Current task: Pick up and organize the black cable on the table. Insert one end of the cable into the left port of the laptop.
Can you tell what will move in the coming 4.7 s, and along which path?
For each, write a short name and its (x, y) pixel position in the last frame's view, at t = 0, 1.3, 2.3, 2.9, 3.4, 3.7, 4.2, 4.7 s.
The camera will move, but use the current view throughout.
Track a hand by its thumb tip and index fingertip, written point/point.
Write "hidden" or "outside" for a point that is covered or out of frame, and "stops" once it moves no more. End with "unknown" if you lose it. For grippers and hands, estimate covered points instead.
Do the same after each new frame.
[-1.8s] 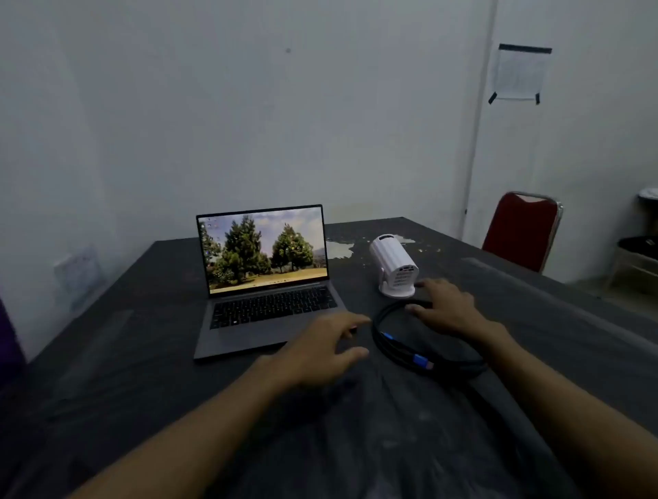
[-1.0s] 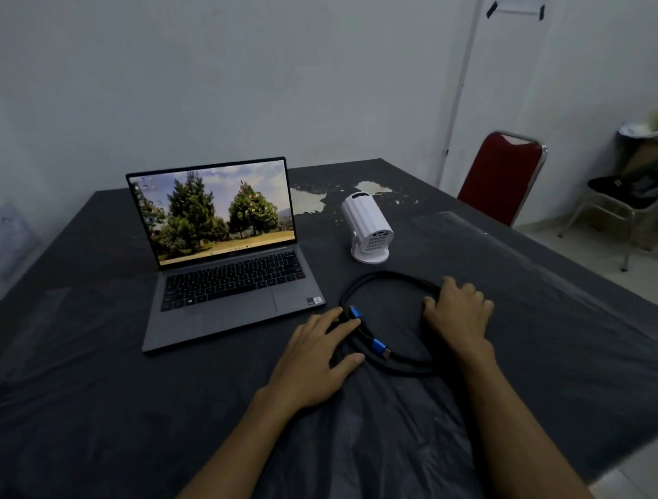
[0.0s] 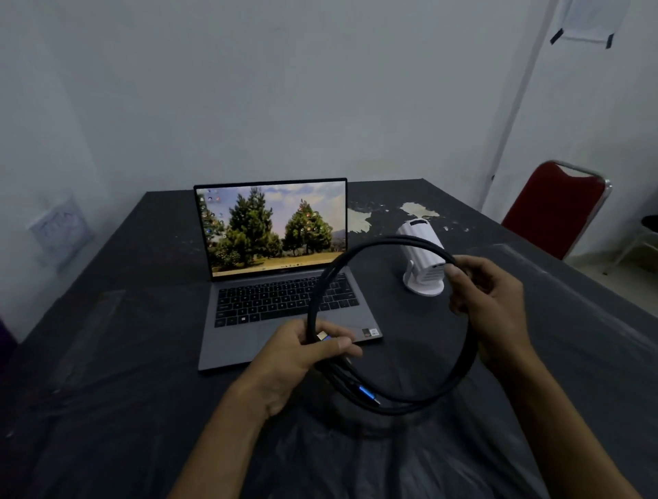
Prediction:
black cable with blue connectors: (396, 241) (65, 241) (72, 262) (71, 263) (64, 273) (62, 267) (60, 262) (74, 263)
left hand: (348, 342)/(348, 338) (150, 312)/(157, 304) (136, 321)/(157, 312) (122, 322)/(45, 328) (98, 321)/(92, 315) (95, 341)/(84, 340) (114, 336)/(103, 335) (179, 320)/(177, 292)
right hand: (448, 269)/(446, 263) (140, 297)/(169, 307) (163, 263)/(175, 259) (165, 280)/(150, 283) (176, 291)/(168, 288) (174, 260)/(178, 272) (178, 305)/(172, 299) (178, 305)/(175, 289)

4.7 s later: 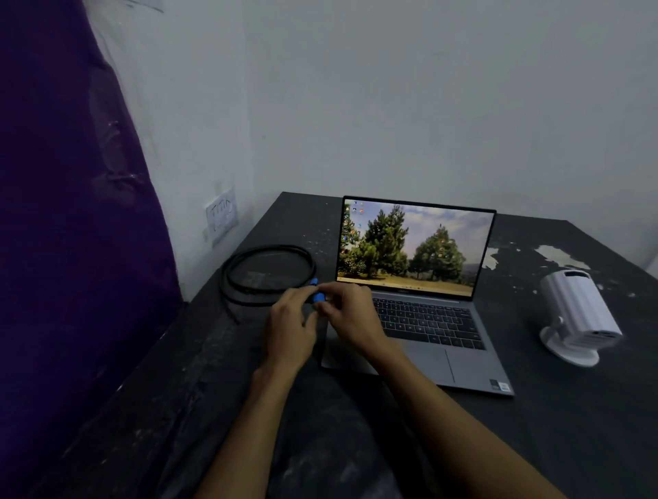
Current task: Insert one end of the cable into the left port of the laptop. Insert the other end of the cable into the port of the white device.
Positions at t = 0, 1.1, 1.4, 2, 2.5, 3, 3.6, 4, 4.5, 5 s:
black cable with blue connectors: (262, 249) (269, 248) (269, 247) (273, 245) (269, 245) (264, 247) (309, 179) (322, 181) (362, 210) (466, 191)
left hand: (314, 316)/(318, 290) (319, 306)/(321, 296) (320, 307)/(324, 298) (324, 304)/(329, 296) (327, 274)/(317, 273) (311, 280)/(302, 266) (286, 194)/(299, 198) (289, 202)/(301, 205) (337, 170)/(351, 177) (363, 152)/(373, 163)
right hand: (317, 302)/(315, 287) (470, 335)/(485, 332) (468, 333)/(479, 331) (464, 326)/(479, 330) (470, 326)/(483, 327) (471, 328)/(481, 328) (416, 319)/(432, 295) (349, 297)/(339, 284) (416, 244)/(405, 237) (536, 185)/(532, 208)

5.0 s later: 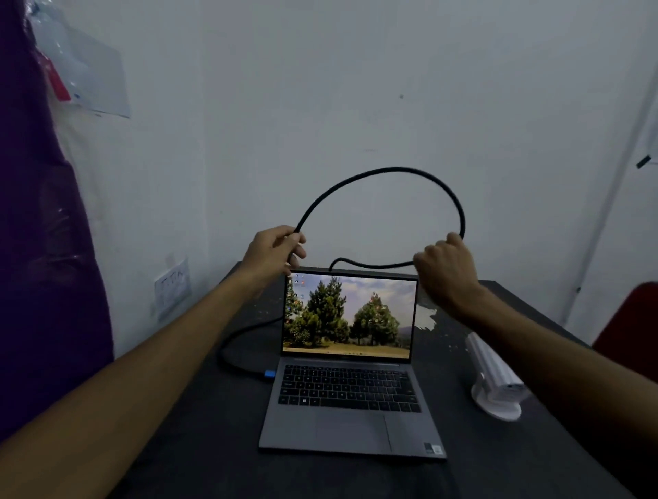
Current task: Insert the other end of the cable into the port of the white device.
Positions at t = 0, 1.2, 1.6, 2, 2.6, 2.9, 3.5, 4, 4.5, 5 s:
black cable with blue connectors: (380, 266) (438, 340) (437, 361) (445, 336) (446, 357) stops
left hand: (293, 236)/(303, 244) (319, 302)/(331, 300) (352, 347)/(359, 353) (431, 392)/(424, 393) (467, 408)/(464, 395) (499, 393)/(504, 387) (507, 363)/(520, 366) (515, 364)/(525, 367) (514, 368)/(522, 368) (516, 376)/(517, 368)
right hand: (434, 260)/(434, 279) (442, 312)/(435, 308) (468, 315)/(454, 328) (515, 343)/(513, 343) (520, 404)/(527, 387) (503, 412)/(500, 388) (531, 414)/(527, 400) (533, 409)/(529, 397) (530, 407)/(529, 397) (528, 404)/(527, 397)

